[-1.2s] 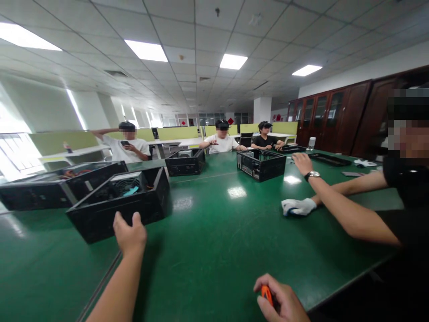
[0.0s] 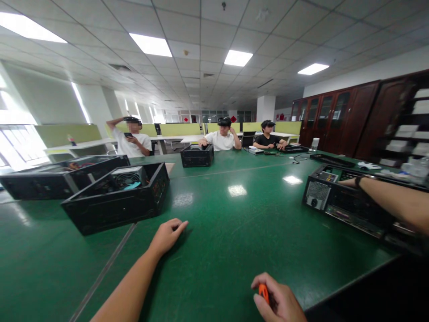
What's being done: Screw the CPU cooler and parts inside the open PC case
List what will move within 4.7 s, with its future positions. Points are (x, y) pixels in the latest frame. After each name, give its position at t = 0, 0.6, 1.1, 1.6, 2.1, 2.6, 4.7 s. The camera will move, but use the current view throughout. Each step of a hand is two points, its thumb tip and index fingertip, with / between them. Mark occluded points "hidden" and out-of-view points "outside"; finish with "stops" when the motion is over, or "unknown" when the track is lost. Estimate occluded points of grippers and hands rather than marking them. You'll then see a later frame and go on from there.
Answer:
orange and black screwdriver: (263, 293) (263, 295) (263, 296) (262, 300) (289, 273) (236, 204) (246, 231)
open black PC case with black-labelled power supply: (359, 206) (359, 206) (359, 206) (359, 206) (224, 202) (233, 248) (220, 149)
left hand: (189, 223)/(182, 235) (187, 223)/(173, 237) (188, 224)/(173, 237) (187, 203)/(184, 209) (229, 217)/(220, 212) (256, 285)/(257, 279) (220, 205)/(217, 200)
right hand: (253, 297)/(251, 292) (253, 301)/(251, 295) (252, 301)/(250, 294) (253, 306)/(250, 297) (315, 265)/(304, 250) (240, 203)/(230, 196) (257, 221)/(252, 212)

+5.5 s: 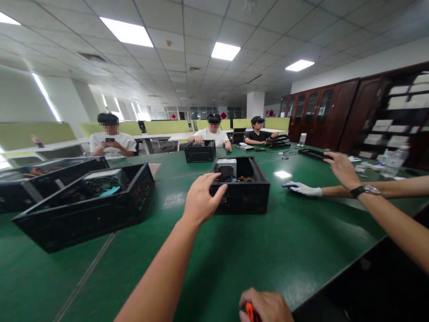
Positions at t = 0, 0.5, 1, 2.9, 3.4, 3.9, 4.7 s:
orange and black screwdriver: (260, 271) (273, 286) (231, 208) hidden hidden (195, 235) (189, 298)
open black PC case with white-labelled power supply: (239, 185) (216, 188) (231, 253) (251, 251) (201, 183) (206, 147) (206, 147)
left hand: (224, 185)/(220, 175) (228, 197)/(218, 191) (263, 306)/(252, 295) unknown

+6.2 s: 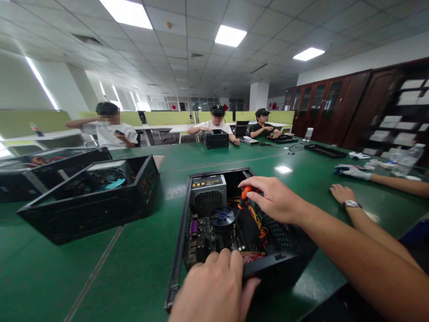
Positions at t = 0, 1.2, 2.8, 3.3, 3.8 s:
orange and black screwdriver: (245, 195) (223, 200) hidden (254, 285) (215, 286)
open black PC case with black-labelled power supply: (236, 234) (237, 232) (203, 151) stops
open black PC case with white-labelled power supply: (216, 140) (216, 140) (216, 140) (216, 140) (252, 182)
right hand: (249, 193)/(238, 189) (227, 197)/(216, 194) (195, 233)/(184, 226) (206, 296)/(196, 275) (208, 298)/(209, 283)

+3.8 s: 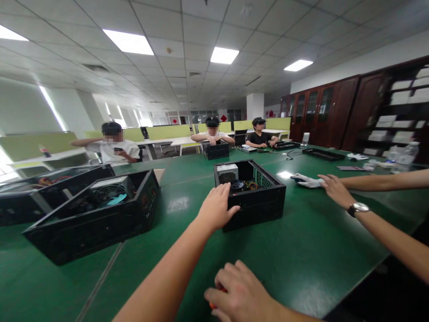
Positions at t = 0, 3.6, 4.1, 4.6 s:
open black PC case with white-labelled power supply: (249, 191) (197, 162) stops
right hand: (208, 316)/(209, 298) (196, 259)/(184, 249) unknown

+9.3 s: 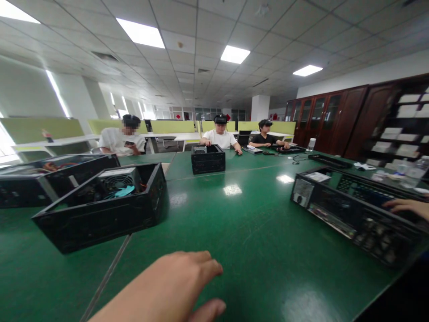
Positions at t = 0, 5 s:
right hand: (294, 252)/(280, 237) (225, 281)/(228, 280)

